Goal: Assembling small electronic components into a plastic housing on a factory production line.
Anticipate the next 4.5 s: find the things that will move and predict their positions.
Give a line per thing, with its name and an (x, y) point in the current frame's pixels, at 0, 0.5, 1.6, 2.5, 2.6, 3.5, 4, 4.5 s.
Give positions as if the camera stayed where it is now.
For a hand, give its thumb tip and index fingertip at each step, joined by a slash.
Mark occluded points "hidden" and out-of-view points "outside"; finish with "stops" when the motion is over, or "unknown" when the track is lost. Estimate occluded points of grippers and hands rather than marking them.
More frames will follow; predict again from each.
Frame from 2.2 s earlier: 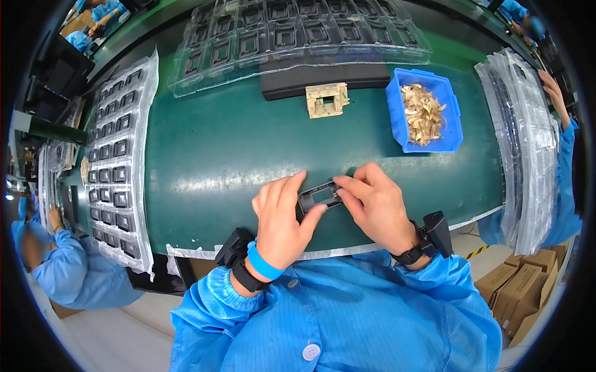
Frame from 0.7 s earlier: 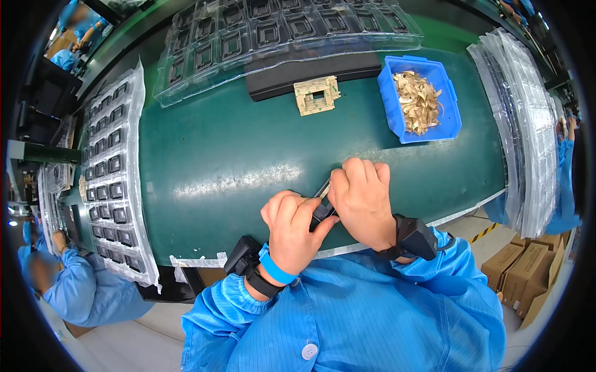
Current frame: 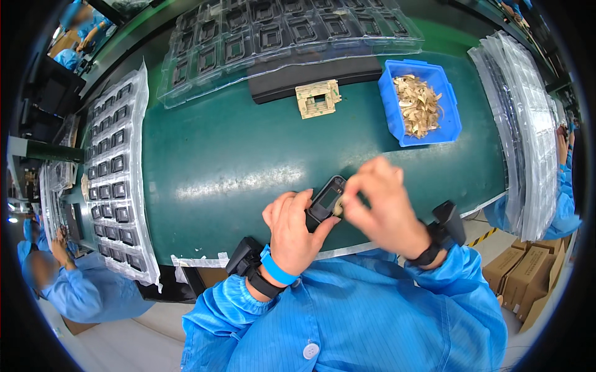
black plastic housing: (325, 202) (323, 200) (322, 200) (323, 202) (324, 201) (329, 199) (311, 193) (289, 144)
left hand: (329, 225)/(309, 190) (312, 220)/(287, 179) (319, 220)/(290, 171) (328, 216)/(316, 183) (329, 213)/(318, 184) (303, 179)/(309, 183) (286, 177)/(296, 185) (264, 161)/(274, 158)
right hand: (346, 206)/(350, 200) (425, 112)/(425, 102) (342, 202)/(319, 203) (340, 190)/(342, 187) (340, 190)/(342, 187) (346, 186)/(349, 188) (323, 177)/(331, 179) (306, 125)/(313, 125)

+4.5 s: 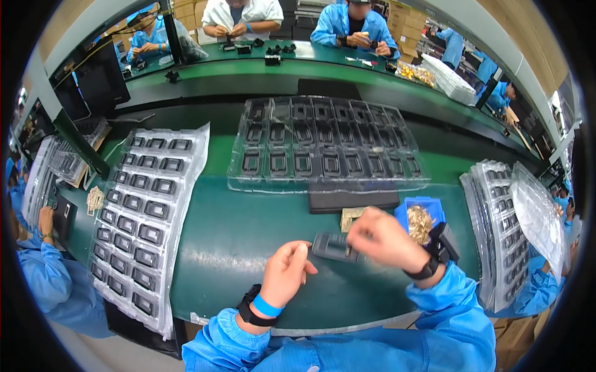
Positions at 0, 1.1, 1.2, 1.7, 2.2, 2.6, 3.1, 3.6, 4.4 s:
black plastic housing: (334, 247) hidden hidden (307, 124) (343, 271) (335, 270) (335, 276) (335, 278) (337, 281)
left hand: (310, 256)/(313, 254) (351, 289)/(344, 288) (354, 289)/(347, 288) (353, 283)/(347, 283) (344, 276)/(342, 257) (329, 285)/(332, 262) (327, 291)/(327, 269) (328, 293)/(328, 271) (329, 297)/(329, 274)
right hand: (351, 237)/(353, 237) (304, 116)/(313, 116) (305, 116)/(316, 116) (320, 138)/(326, 134) (348, 263)/(348, 260) (349, 248)/(350, 246) (346, 238)/(346, 228) (335, 258)/(340, 233) (345, 250)/(347, 245)

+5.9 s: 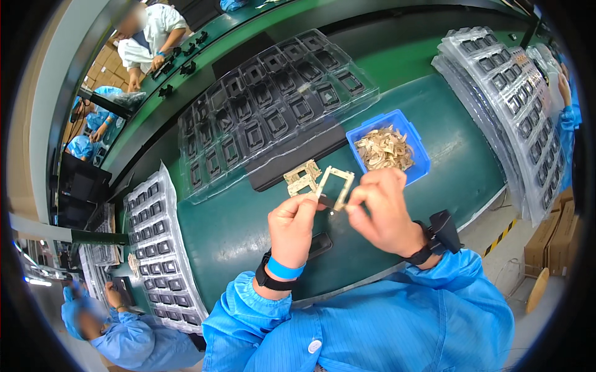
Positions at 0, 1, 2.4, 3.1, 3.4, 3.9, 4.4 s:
black adhesive frame with peel-off backing: (334, 189) (378, 165) (371, 162) (327, 229) (322, 241) stops
left hand: (313, 199)/(324, 203) (375, 177)/(373, 174) (352, 172)/(352, 173) (312, 234)/(310, 229) (311, 266)/(296, 242) (315, 266)/(307, 255) (315, 265)/(311, 258)
right hand: (349, 207)/(355, 199) (385, 172)/(386, 162) (374, 195)/(374, 185) (340, 223)/(342, 221) (334, 238)/(337, 237) stops

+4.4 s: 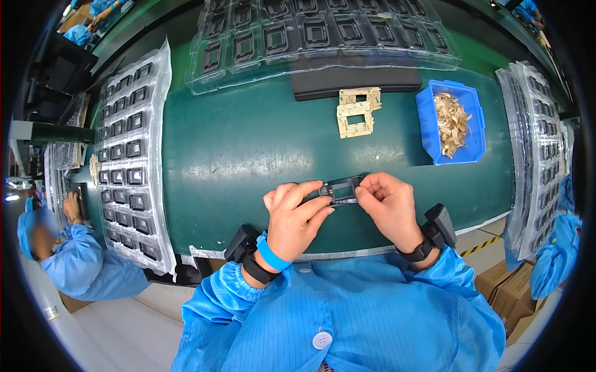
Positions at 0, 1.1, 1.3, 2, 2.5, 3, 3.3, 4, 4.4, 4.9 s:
black plastic housing: (338, 193) (339, 194) (339, 191) (352, 178) (352, 177) (344, 194) (349, 200) (347, 201) (348, 201) (349, 195)
black adhesive frame with peel-off backing: (343, 190) (344, 194) (344, 189) (354, 177) (354, 176) (345, 189) (350, 195) stops
left hand: (327, 214)/(328, 203) (328, 215)/(330, 205) (328, 211)/(330, 197) (340, 201)/(341, 182) (342, 201)/(344, 190) (348, 217)/(333, 212) (333, 191)/(334, 173) (339, 187)/(338, 175) (340, 185)/(339, 177) (346, 204)/(338, 194)
right hand: (359, 192)/(361, 191) (360, 194)/(363, 193) (359, 190)/(362, 189) (370, 176)/(373, 178) (369, 174)/(373, 176) (362, 167)/(361, 159) (366, 182)/(362, 176) (356, 184)/(359, 181) (358, 183)/(361, 183) (366, 191)/(374, 195)

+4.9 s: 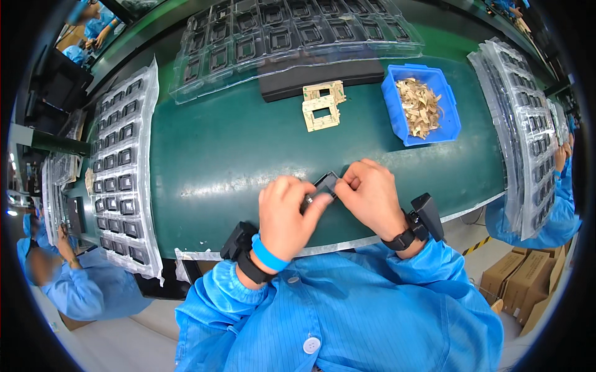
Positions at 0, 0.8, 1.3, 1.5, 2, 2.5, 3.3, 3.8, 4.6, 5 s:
black plastic housing: (323, 188) (315, 200) (310, 205) (312, 210) (311, 210) (314, 205) (319, 203) (315, 204) (313, 201) (316, 199)
black adhesive frame with peel-off backing: (325, 186) (315, 200) hidden hidden hidden hidden hidden hidden hidden hidden
left hand: (320, 196)/(312, 187) (312, 219)/(319, 213) (308, 226)/(315, 218) (308, 229)/(316, 221) (307, 229)/(315, 221) (305, 225)/(312, 219) (301, 201)/(301, 186) (308, 194)/(308, 190) (312, 213)/(297, 186) (319, 219)/(306, 197)
right hand: (342, 184)/(350, 187) (348, 208)/(331, 195) (318, 199)/(310, 193) (316, 203)/(309, 198) (312, 203)/(305, 197) (363, 189)/(361, 184) (351, 187)/(347, 177) (322, 195)/(323, 192) (334, 202)/(324, 186) (326, 207)/(322, 195)

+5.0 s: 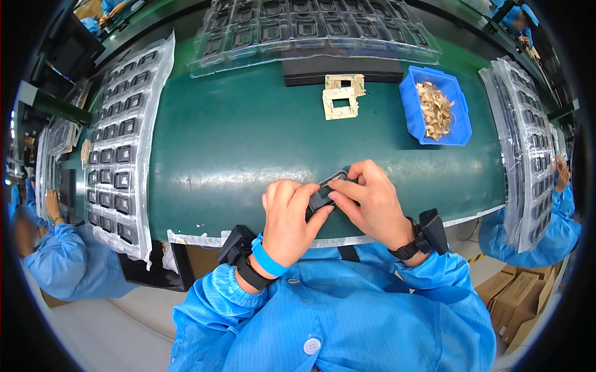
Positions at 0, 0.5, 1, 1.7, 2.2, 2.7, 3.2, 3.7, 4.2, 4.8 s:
black plastic housing: (327, 191) (331, 196) (327, 200) (326, 194) (337, 194) (334, 196) (331, 192) (317, 93) hidden hidden
left hand: (326, 212)/(316, 187) (332, 217)/(323, 200) (331, 218)/(324, 201) (312, 214)/(293, 161) (329, 195)/(325, 181) (322, 189)/(324, 186) (323, 190)/(323, 187) (311, 162)/(303, 143) (337, 188)/(334, 174) (337, 194)/(334, 187)
right hand: (335, 200)/(333, 187) (337, 186)/(346, 181) (339, 187)/(344, 185) (452, 111)/(451, 109) (351, 190)/(350, 180) (341, 193)/(339, 186) (340, 193)/(341, 190) (337, 90)/(344, 90) (288, 0)/outside (289, 3)/(304, 4)

